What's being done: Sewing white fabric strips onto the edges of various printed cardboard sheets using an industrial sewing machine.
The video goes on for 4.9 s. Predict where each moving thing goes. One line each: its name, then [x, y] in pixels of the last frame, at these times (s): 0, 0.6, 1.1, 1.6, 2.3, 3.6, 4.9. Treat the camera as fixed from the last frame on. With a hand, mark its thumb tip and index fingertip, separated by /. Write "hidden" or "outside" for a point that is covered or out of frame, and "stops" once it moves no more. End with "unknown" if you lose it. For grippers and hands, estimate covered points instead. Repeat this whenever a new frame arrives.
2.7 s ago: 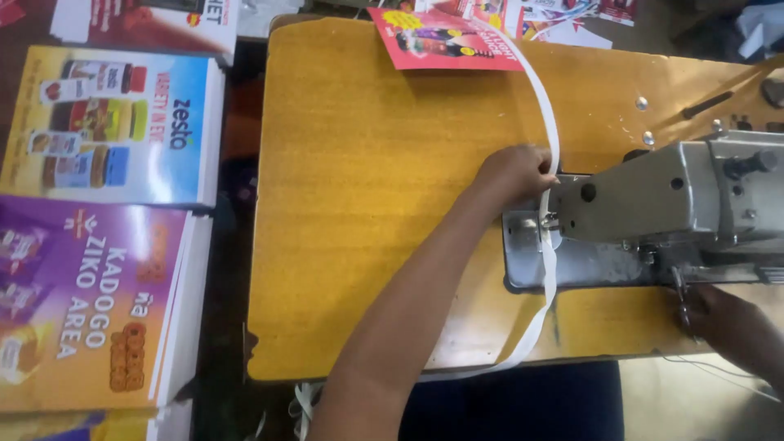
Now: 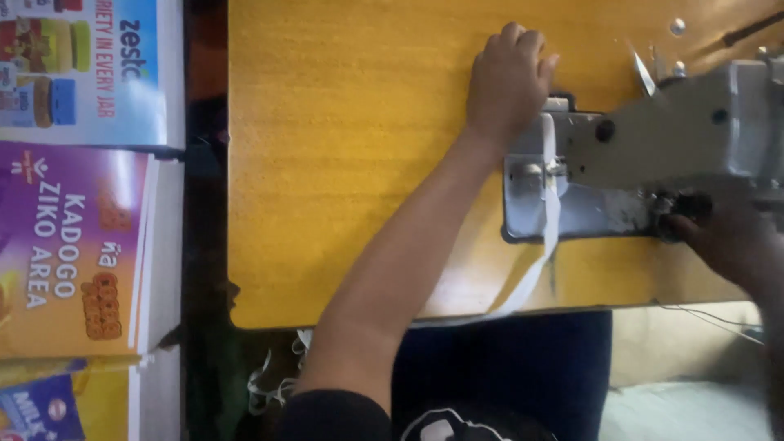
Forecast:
black-handled scissors: [681, 203] [703, 208] stops
long white fabric strip: [550, 233] [530, 245] [530, 261] [524, 233] [523, 244] [522, 240] [536, 234]
left hand: [555, 57]/[538, 51] [576, 332]/[558, 320] [576, 404]/[555, 390] [568, 277]/[571, 232] [559, 277]/[557, 247] [557, 277]/[557, 258] [553, 237]/[547, 208]
right hand: [677, 229]/[693, 190] [600, 331]/[617, 288] [571, 339]/[577, 297] [557, 332]/[561, 301] [559, 340]/[561, 310] [569, 335]/[565, 297] [558, 326]/[560, 288]

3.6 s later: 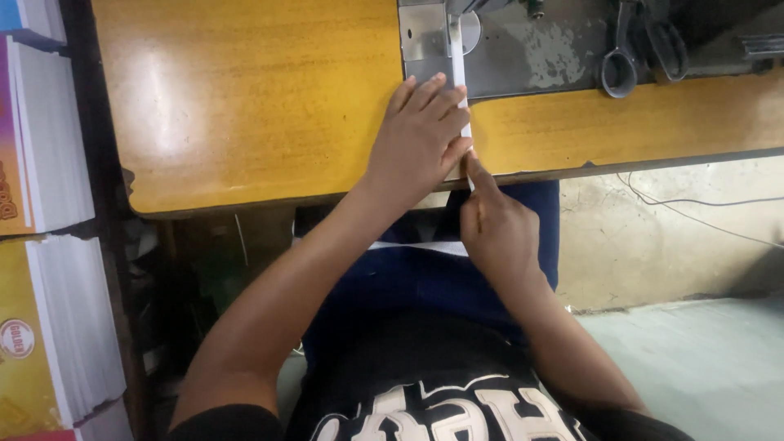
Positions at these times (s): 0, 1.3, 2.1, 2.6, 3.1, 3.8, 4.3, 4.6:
long white fabric strip: [466, 129] [479, 118] [490, 134] [494, 132] [492, 134] [471, 126] [473, 128] [473, 143]
red and white tomato sachet card: hidden hidden outside outside outside [395, 177] [395, 139] [393, 140]
left hand: [467, 138]/[465, 117] [455, 91]/[447, 59] outside outside unknown
right hand: [479, 198]/[471, 155] [466, 189]/[463, 146] [470, 186]/[474, 154] [476, 182]/[477, 152] [480, 192]/[486, 158] [488, 212]/[488, 172] [486, 215]/[491, 173] [487, 228]/[486, 185]

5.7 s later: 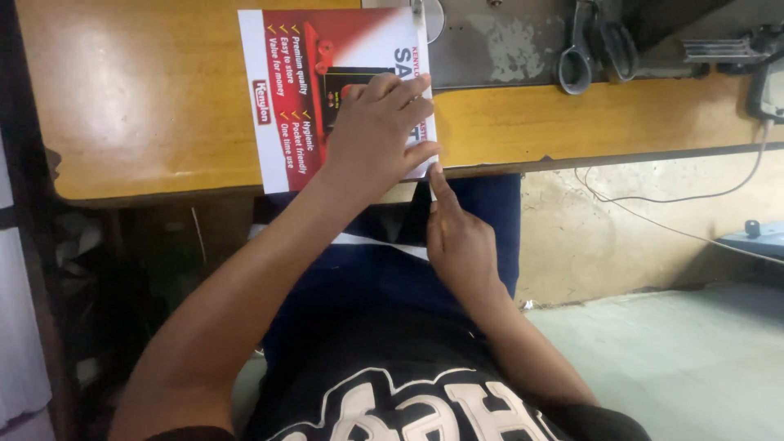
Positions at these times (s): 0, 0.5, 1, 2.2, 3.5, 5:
long white fabric strip: [432, 129] [432, 121] [426, 96] [419, 58] [426, 129] [429, 111]
red and white tomato sachet card: [339, 98] [338, 70] [332, 27] outside [318, 11] outside
left hand: [433, 143]/[428, 109] [428, 144]/[430, 121] [414, 119]/[425, 111] [401, 51]/[418, 30] [436, 145]/[429, 116] [435, 120]/[430, 92]
right hand: [436, 211]/[437, 167] [434, 192]/[434, 148] [430, 156]/[426, 121] [430, 81]/[420, 48] [434, 212]/[434, 167] [436, 192]/[437, 151]

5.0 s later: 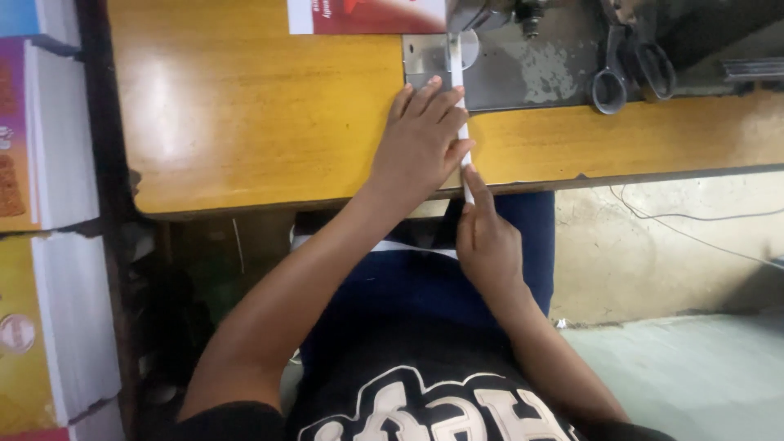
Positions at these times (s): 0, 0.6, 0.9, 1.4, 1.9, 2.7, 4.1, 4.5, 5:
long white fabric strip: [463, 135] [460, 143] [459, 145] [458, 145] [467, 151] [466, 146] [463, 119] [461, 114] [463, 137]
blue and yellow Zesta card: [18, 15] [18, 15] outside outside [383, 165] [381, 141] [378, 65] stops
left hand: [468, 143]/[465, 117] [79, 18]/outside [46, 14]/[38, 20] outside [475, 211]/[459, 209] [455, 177]/[456, 149] [458, 151]/[465, 138] [454, 141]/[459, 133] [451, 137]/[461, 132]
right hand: [470, 211]/[471, 171] [465, 221]/[467, 182] [464, 223]/[467, 184] [464, 224]/[463, 180] [470, 218]/[473, 178] [472, 226]/[471, 184] [464, 181]/[462, 146] [469, 171]/[461, 141] [471, 171]/[464, 139]

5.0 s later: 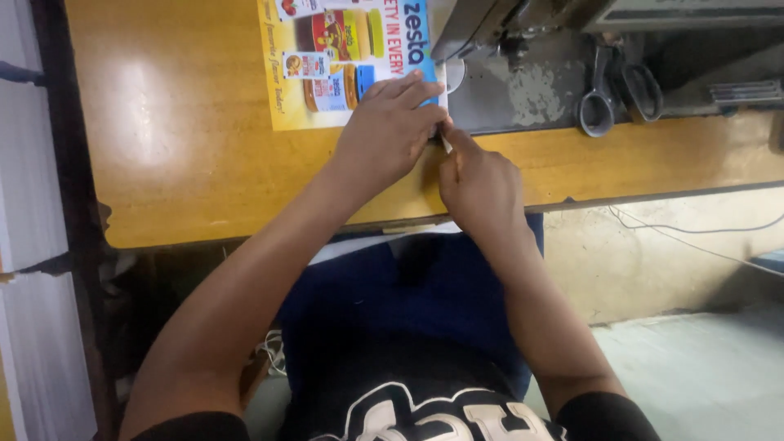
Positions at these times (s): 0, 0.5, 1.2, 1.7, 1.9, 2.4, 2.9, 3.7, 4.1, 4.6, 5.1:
long white fabric strip: [445, 123] [447, 134] [451, 189] [452, 179] [452, 178] [454, 167] [450, 182] [449, 193] [454, 198] stops
blue and yellow Zesta card: [349, 43] [345, 45] [346, 55] [349, 58] [350, 46] [346, 18] [341, 61] stops
purple and orange Kadogo card: outside outside outside outside outside outside outside outside [346, 172] [368, 163] [369, 174]
left hand: [432, 122]/[443, 117] [446, 144]/[452, 126] [461, 167]/[448, 140] [465, 209]/[457, 179] [466, 198]/[458, 169] [467, 171]/[457, 142] [337, 169]/[318, 128] outside [409, 231]/[396, 227] [467, 249]/[441, 211] [452, 220]/[445, 190]
right hand: [454, 159]/[446, 124] [459, 164]/[446, 140] [460, 277]/[456, 229] [459, 270]/[456, 228] [461, 264]/[458, 220] [459, 245]/[457, 199] [462, 255]/[458, 211] [459, 261]/[460, 218] [466, 259]/[465, 218] [463, 257]/[464, 219] [466, 270]/[466, 227]

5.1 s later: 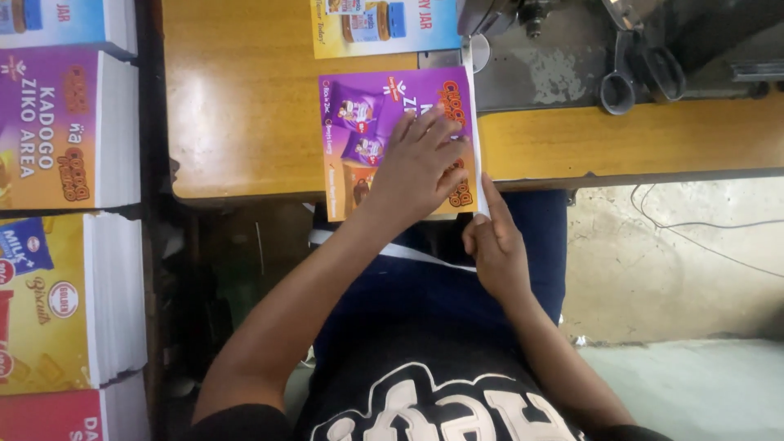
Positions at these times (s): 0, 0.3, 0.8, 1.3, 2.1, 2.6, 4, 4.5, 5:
long white fabric strip: [475, 147] [476, 150] [474, 145] [475, 131] [472, 138] [471, 125] [480, 128] [469, 147] [470, 147]
purple and orange Kadogo card: [398, 143] [399, 143] [395, 144] [391, 118] [395, 98] [393, 71] [390, 33] [389, 39] [389, 45]
left hand: [470, 173]/[465, 146] [461, 152]/[478, 115] [488, 169]/[473, 128] [480, 144]/[470, 105] [484, 166]/[475, 142] [455, 142]/[466, 140] [454, 111]/[479, 89] [480, 126]/[466, 107] [476, 146]/[474, 119]
right hand: [482, 218]/[484, 177] [478, 223]/[477, 178] [477, 226]/[477, 184] [473, 208]/[477, 169] [479, 212]/[472, 175] [478, 179]/[471, 152] [484, 148]/[480, 106] [481, 222]/[475, 175] [475, 224]/[474, 181]

